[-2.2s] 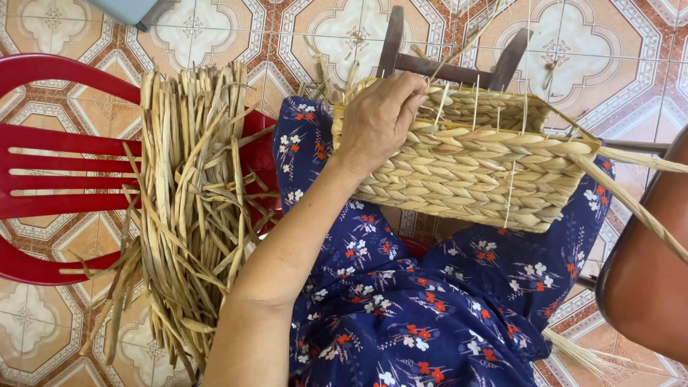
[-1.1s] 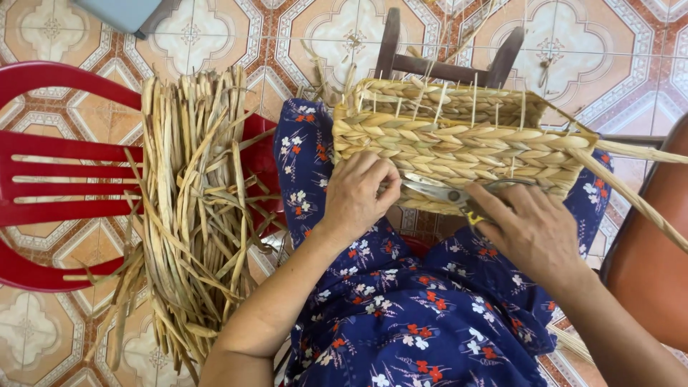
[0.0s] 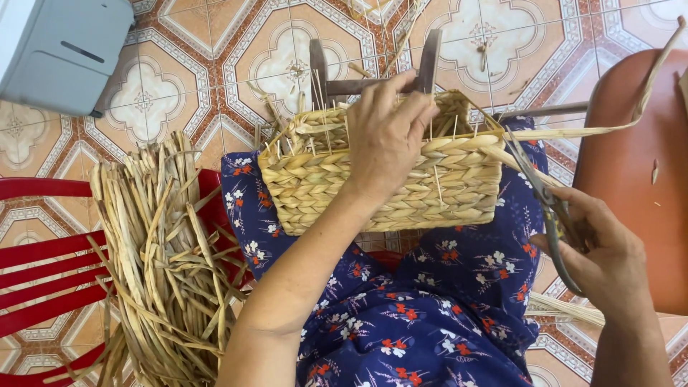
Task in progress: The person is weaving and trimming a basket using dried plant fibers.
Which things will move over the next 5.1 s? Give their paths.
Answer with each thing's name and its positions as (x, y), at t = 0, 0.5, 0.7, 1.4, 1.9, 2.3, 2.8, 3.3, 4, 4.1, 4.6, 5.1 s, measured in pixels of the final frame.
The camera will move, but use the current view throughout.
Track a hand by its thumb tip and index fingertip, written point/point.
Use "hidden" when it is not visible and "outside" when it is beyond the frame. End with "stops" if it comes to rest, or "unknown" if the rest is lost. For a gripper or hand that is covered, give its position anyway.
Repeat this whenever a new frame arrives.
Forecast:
large metal scissors: (549, 202) (555, 210) (557, 211) (552, 174) (518, 147) (498, 143) (507, 140) (514, 135) (500, 146) (503, 147) (514, 151) (503, 142)
long thin pale stick: (430, 113) (425, 68) (425, 60) (425, 74) (425, 57) (422, 62) (423, 62) (426, 63) (435, 66) (437, 65) (434, 62) (440, 62)
left hand: (438, 111)/(426, 109) (427, 41)/(422, 49) (431, 47)/(426, 50) (431, 95)/(431, 96) (434, 100)/(435, 98) (432, 100)/(433, 100) (434, 98)/(432, 102) (436, 100)/(434, 104) (439, 105)/(442, 108) (440, 107)/(444, 107) (438, 105)/(441, 108) (442, 102)/(445, 106)
right hand: (532, 241)/(557, 192) (537, 250)/(563, 197) (543, 250)/(565, 195) (559, 219)/(569, 165) (535, 182)/(526, 132) (522, 172)/(506, 131) (533, 170)/(516, 129) (536, 167)/(520, 127) (518, 182)/(501, 136) (519, 182)/(503, 137) (533, 180)/(514, 136) (518, 175)/(505, 128)

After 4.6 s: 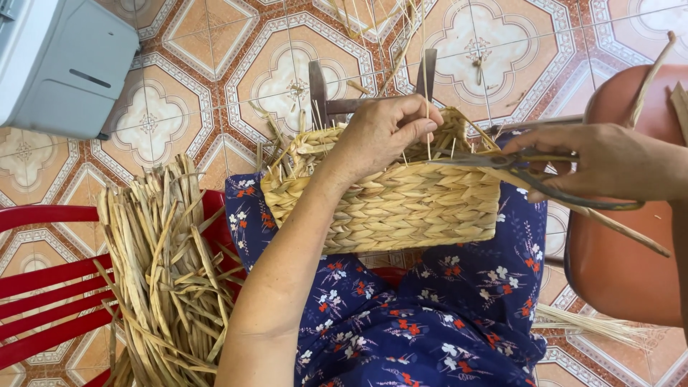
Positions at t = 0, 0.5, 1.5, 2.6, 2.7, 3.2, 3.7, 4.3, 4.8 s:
large metal scissors: (511, 162) (499, 154) (473, 158) (467, 161) (465, 159) (456, 159) (448, 158) (408, 157) (403, 158)
long thin pale stick: (426, 84) (431, 83) (348, 87) (387, 87) (385, 84) (385, 81) (233, 108) hidden hidden
left hand: (433, 123)/(435, 125) (437, 120)/(440, 123) (366, 146)/(369, 152) (387, 134)/(384, 143) (386, 130)/(382, 140) (382, 129)/(378, 137) (283, 141)/(295, 150) (335, 136)/(330, 143) (340, 134)/(333, 143)
right hand: (531, 191)/(510, 148) (516, 187)/(500, 140) (493, 201)/(483, 144) (490, 181)/(463, 145) (489, 181)/(463, 147) (467, 183)/(448, 147) (463, 198)/(458, 153) (412, 200)/(416, 150) (415, 193)/(404, 146)

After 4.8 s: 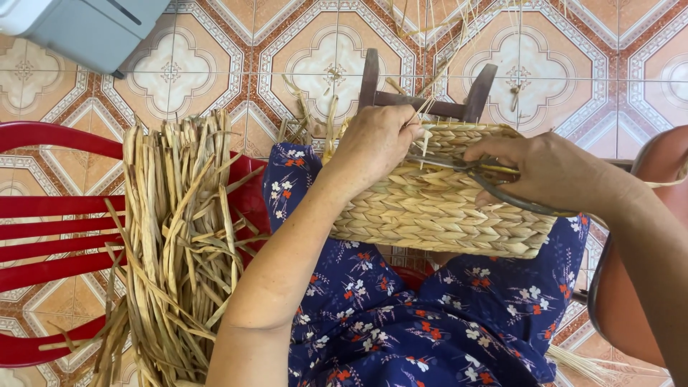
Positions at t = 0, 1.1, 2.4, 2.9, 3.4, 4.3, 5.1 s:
woven rectangular basket: (441, 191) (441, 191) (441, 191) (441, 191) (452, 188) (456, 175) (452, 179)
large metal scissors: (473, 167) (434, 164) (598, 196) outside (561, 280) (401, 211) (422, 213)
long thin pale stick: hidden hidden (319, 94) outside hidden hidden hidden
left hand: (423, 128)/(410, 136) (330, 120)/(332, 130) (373, 156)/(383, 150) (671, 324)/(678, 296) (394, 193)/(401, 173) (347, 177)/(360, 153) (345, 180)/(367, 157)
right hand: (480, 203)/(474, 156) (434, 195)/(441, 159) (568, 236)/(583, 199) outside (538, 285)/(564, 254) (429, 219)/(405, 188) (441, 223)/(429, 192)

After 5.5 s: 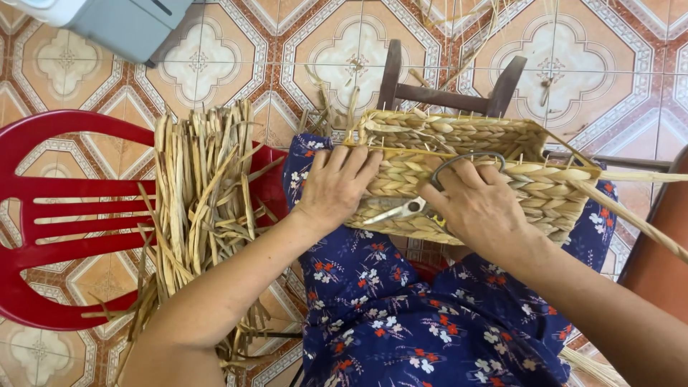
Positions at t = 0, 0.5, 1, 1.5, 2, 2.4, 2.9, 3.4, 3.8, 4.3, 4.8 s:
woven rectangular basket: (469, 178) (464, 181) (463, 181) (448, 179) (450, 179) (449, 178) (450, 176) (445, 176) (442, 179) (447, 177) (441, 174)
large metal scissors: (419, 206) (451, 243) (472, 249) (502, 225) (492, 208) (542, 222) (526, 225) (670, 263) outside outside outside
long dried fiber strand: (647, 176) (647, 176) (647, 176) (647, 176) (647, 176) (647, 176) (647, 176) (647, 176) (647, 176) (654, 182) (624, 125)
short dried fiber strand: (634, 219) (634, 219) (634, 219) (634, 219) (634, 219) (634, 219) (634, 219) (634, 219) (634, 219) (662, 203) hidden
left hand: (361, 173)/(375, 150) (378, 182)/(393, 153) (382, 180)/(396, 149) (461, 164)/(460, 157) (475, 171)/(451, 175) (522, 166)/(523, 139) (513, 176)/(542, 168) (544, 174)/(548, 164) (547, 168)/(565, 149) (552, 170)/(578, 148) (569, 148)/(599, 119)
right hand: (449, 211)/(427, 188) (474, 250)/(456, 219) (496, 265)/(479, 226) (516, 230)/(512, 205) (513, 225)/(505, 190) (550, 236)/(555, 201) (545, 236)/(534, 204) (645, 250)/(685, 230) outside (613, 181)/(610, 176) (621, 179)/(626, 170)

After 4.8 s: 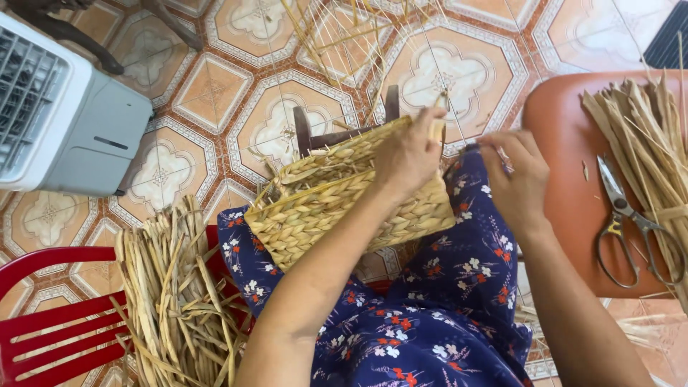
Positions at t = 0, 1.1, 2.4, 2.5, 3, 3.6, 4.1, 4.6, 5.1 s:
woven rectangular basket: (349, 193) (343, 246) (341, 248) (341, 247) (348, 240) (332, 244) (330, 244) (346, 238) (362, 229)
long dried fiber strand: (439, 113) (347, 377) (254, 318) (260, 302) (277, 346) (237, 345) (225, 330) (304, 280) (282, 279)
short dried fiber strand: hidden (326, 316) hidden hidden hidden (373, 265) stops
left hand: (431, 139)/(442, 110) (297, 260)/(289, 255) (308, 268)/(308, 245) (321, 264)/(317, 248) (308, 253)/(303, 251) (309, 277)/(307, 271) (308, 278)/(299, 271) (309, 280)/(304, 279) (317, 277)/(304, 277)
right hand: (478, 150)/(478, 141) (386, 227)/(369, 213) (365, 277)/(362, 259) (364, 256)/(360, 238) (334, 248)/(342, 247) (335, 257)/(330, 247) (336, 223)/(321, 213) (339, 199)/(346, 198) (328, 235)/(329, 235)

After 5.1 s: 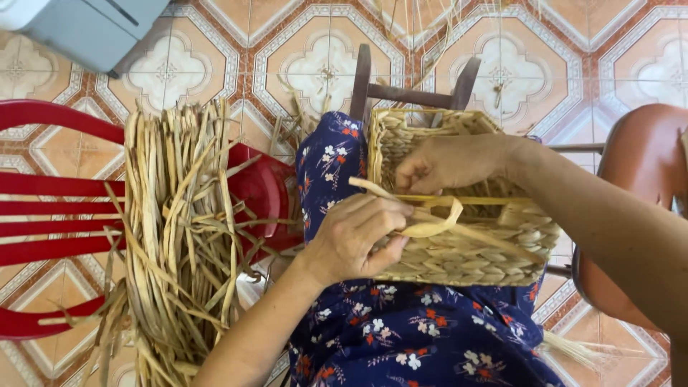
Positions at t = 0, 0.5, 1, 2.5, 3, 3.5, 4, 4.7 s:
long dried fiber strand: (441, 220) (455, 170) (461, 200) (441, 212) (544, 179) (458, 220) (453, 211) (471, 232)
short dried fiber strand: (484, 236) (484, 236) (484, 236) (484, 236) (484, 236) (484, 236) (447, 242) (455, 242)
left hand: (407, 232)/(398, 228) (409, 224)/(403, 209) (391, 197)/(394, 153) (416, 202)/(401, 198) (412, 213)/(401, 204) (403, 216)/(397, 197) (400, 212)/(396, 195) (396, 185)/(402, 184)
right hand: (407, 194)/(398, 195) (490, 131)/(500, 127) (450, 187)/(454, 193) (469, 230)/(450, 229) (654, 159)/(604, 171) (475, 240)/(486, 233) (460, 255)/(473, 243) (438, 206)/(423, 183)

